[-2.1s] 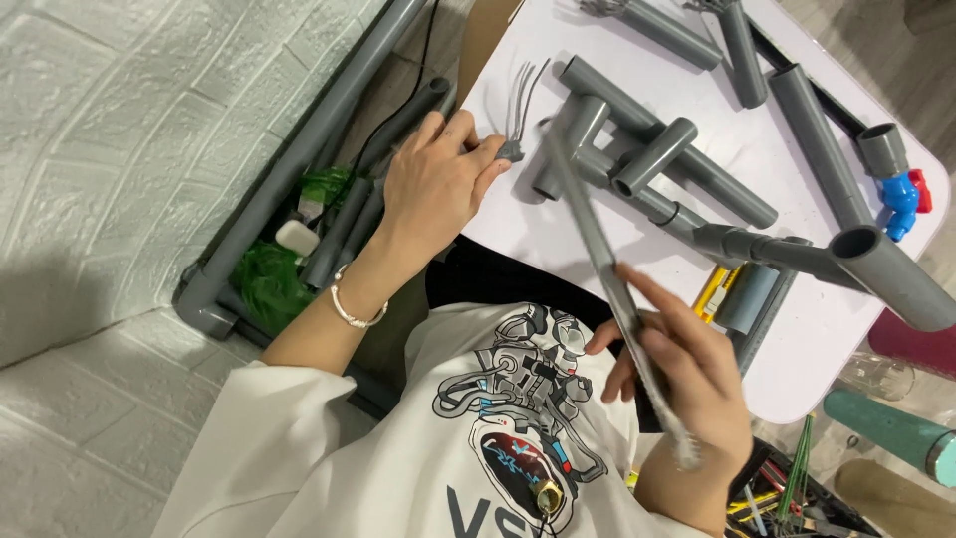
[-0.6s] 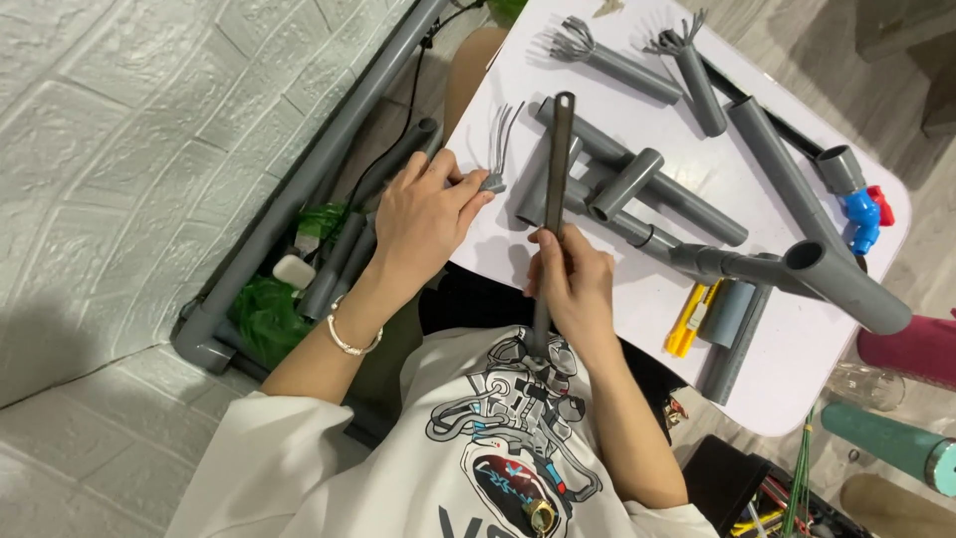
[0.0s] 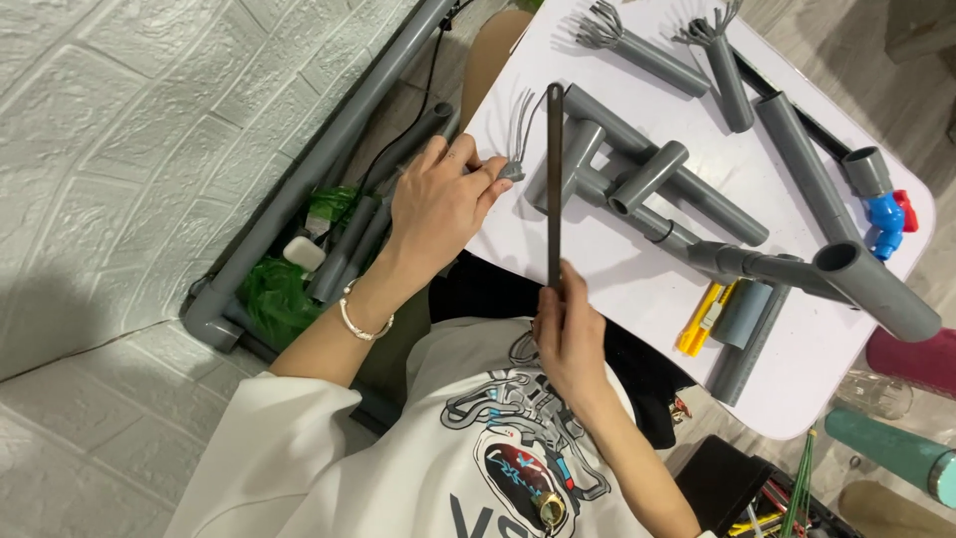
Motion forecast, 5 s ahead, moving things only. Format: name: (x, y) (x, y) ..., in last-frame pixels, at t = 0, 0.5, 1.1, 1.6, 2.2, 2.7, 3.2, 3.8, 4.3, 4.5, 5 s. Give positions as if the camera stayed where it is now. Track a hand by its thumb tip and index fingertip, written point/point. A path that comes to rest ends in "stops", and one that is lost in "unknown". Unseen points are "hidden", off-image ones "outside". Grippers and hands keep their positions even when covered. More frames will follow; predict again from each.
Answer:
hacksaw blade: (554, 217) (530, 185) (529, 204) (525, 197) (524, 186) (527, 188) (531, 205) (528, 205) (529, 224) (525, 205) (529, 220)
right hand: (548, 294)/(554, 262) (558, 271)/(551, 210) (552, 286)/(545, 223) (557, 286)/(542, 219) (557, 281)/(540, 212) (558, 285)/(553, 215) (559, 295)/(557, 230) (557, 300)/(544, 229) (557, 311)/(542, 239) (552, 293)/(541, 221) (558, 308)/(542, 235)

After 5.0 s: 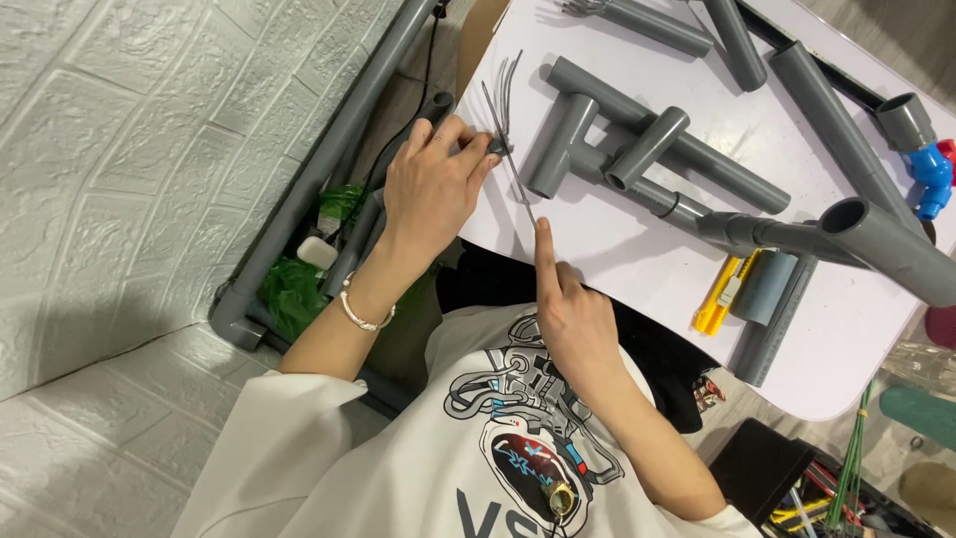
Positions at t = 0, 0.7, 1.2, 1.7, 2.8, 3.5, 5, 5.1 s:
hacksaw blade: (527, 203) (543, 230) (530, 199) (548, 188) (532, 196) (523, 184) (526, 202) (517, 176)
right hand: (564, 292)/(541, 218) (581, 312)/(553, 240) (553, 273)/(542, 218) (561, 264)/(566, 254) (562, 285)/(551, 212) (552, 270)/(540, 201) (562, 290)/(540, 218) (550, 267)/(525, 193)

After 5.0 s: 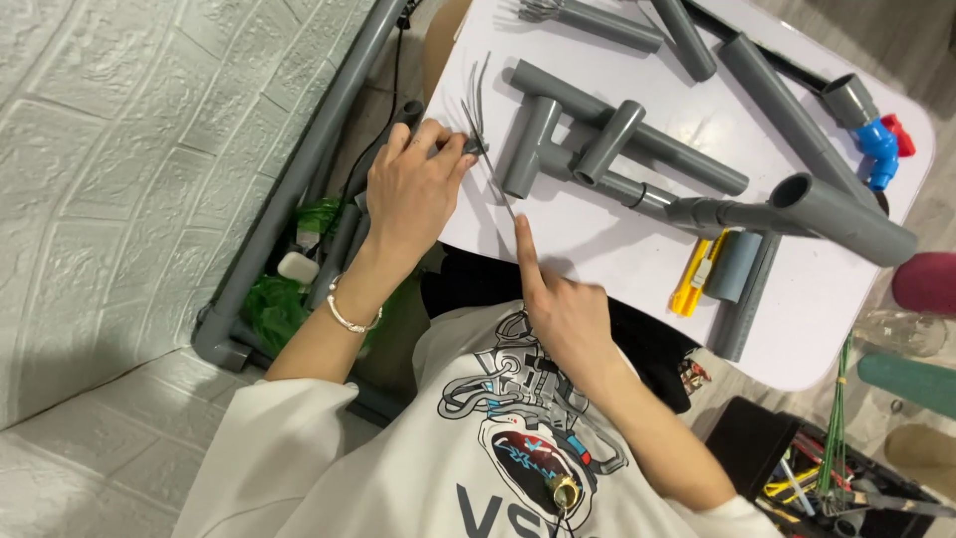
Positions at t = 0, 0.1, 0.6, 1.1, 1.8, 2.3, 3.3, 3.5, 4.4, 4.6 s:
hacksaw blade: (505, 200) (494, 175) (494, 169) (502, 180) (496, 153) (501, 176) (502, 161) (502, 173) (509, 191) (508, 175)
short grey pipe with long thin prongs: (472, 145) (470, 142) (474, 143) (476, 140) (481, 147) (480, 146) (487, 149) (480, 144) (482, 143) (492, 154)
left hand: (472, 154)/(463, 146) (470, 153)/(463, 143) (475, 151)/(467, 146) (469, 148)/(460, 138) (483, 155)/(471, 139) (479, 155)/(467, 140) (485, 160)/(475, 144) (477, 153)/(467, 138) (479, 151)/(470, 136) (492, 161)/(484, 149)
right hand: (548, 284)/(519, 214) (535, 262)/(503, 191) (532, 253)/(502, 176) (542, 264)/(523, 201) (539, 247)/(520, 175) (540, 265)/(525, 196) (536, 248)/(524, 180) (533, 259)/(523, 192) (535, 268)/(527, 204) (545, 268)/(521, 188)

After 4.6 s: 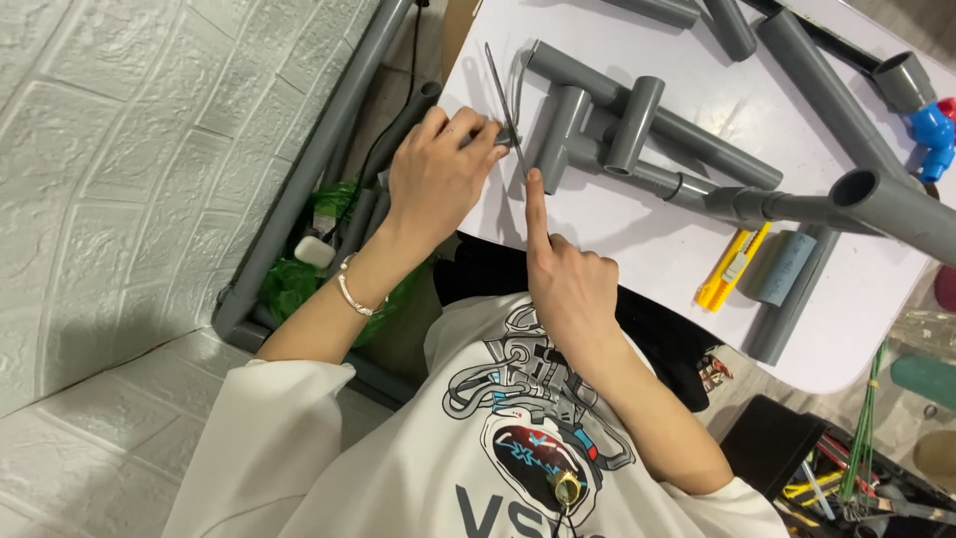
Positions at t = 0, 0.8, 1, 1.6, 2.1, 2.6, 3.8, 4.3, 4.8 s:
hacksaw blade: (520, 158) (517, 158) (521, 162) (533, 205) (529, 205) (542, 232) (555, 202) (616, 136) (769, 1)
short grey pipe with long thin prongs: (503, 136) (502, 136) (501, 136) (500, 137) (498, 134) (486, 148) (553, 197) (644, 109) outside
left hand: (504, 144)/(495, 130) (501, 143)/(495, 127) (501, 143)/(495, 127) (500, 144)/(496, 130) (499, 146)/(489, 126) (485, 169)/(482, 139) (556, 210)/(539, 201) (644, 140)/(611, 137) outside
right hand: (555, 257)/(533, 173) (534, 239)/(524, 170) (534, 227)/(529, 173) (557, 266)/(544, 220) (543, 268)/(533, 221) (571, 297)/(555, 253) (600, 269)/(597, 283) (677, 272)/(678, 286) outside

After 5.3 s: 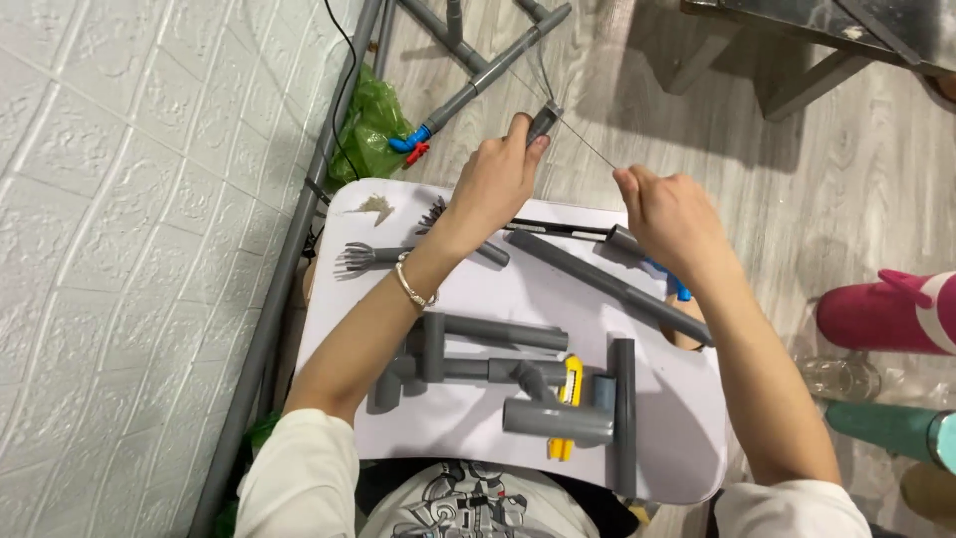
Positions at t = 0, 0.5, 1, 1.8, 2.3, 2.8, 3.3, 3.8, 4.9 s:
hacksaw blade: (565, 123) (550, 113) (544, 121) (543, 176) (537, 170) (529, 164) (518, 159) (529, 167) (540, 176)
short grey pipe with long thin prongs: (542, 123) (542, 127) (541, 137) (537, 188) (526, 180) (522, 177) (517, 176) (518, 175) (524, 179)
left hand: (542, 139)/(530, 140) (539, 141)/(526, 145) (537, 152)/(524, 150) (534, 194)/(524, 189) (527, 186)/(513, 192) (524, 183)/(512, 200) (521, 181)/(509, 197) (525, 182)/(510, 195) (528, 191)/(512, 198)
right hand: (617, 174)/(639, 202) (579, 142)/(597, 182) (570, 144)/(585, 184) (583, 228)/(576, 207) (590, 208)/(569, 183) (596, 207)/(553, 166) (592, 198)/(547, 161) (601, 207)/(555, 172) (617, 222)/(574, 178)

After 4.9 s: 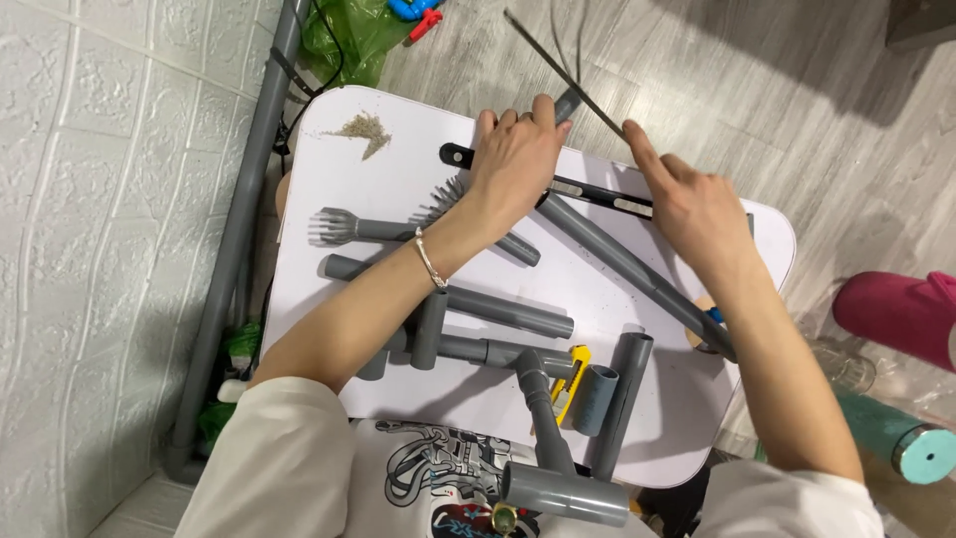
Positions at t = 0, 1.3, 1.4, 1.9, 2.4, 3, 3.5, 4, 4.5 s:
hacksaw blade: (589, 102) (572, 82) (572, 83) (577, 92) (562, 75) (567, 73) (591, 88) (558, 132) (566, 146)
short grey pipe with long thin prongs: (566, 103) (565, 103) (565, 102) (559, 103) (565, 103) (567, 101) (585, 117) (575, 173) (571, 180)
left hand: (569, 123)/(546, 127) (568, 122)/(546, 124) (567, 121)/(546, 127) (564, 118)/(543, 124) (568, 123)/(543, 123) (570, 120)/(548, 123) (583, 136)/(568, 115) (577, 202)/(562, 171) (569, 206)/(554, 185)
right hand: (672, 181)/(634, 115) (644, 158)/(610, 91) (647, 162)/(609, 91) (655, 166)/(621, 102) (643, 148)/(603, 83) (644, 145)/(608, 79) (641, 161)/(635, 127) (647, 201)/(649, 209) (630, 209)/(630, 220)

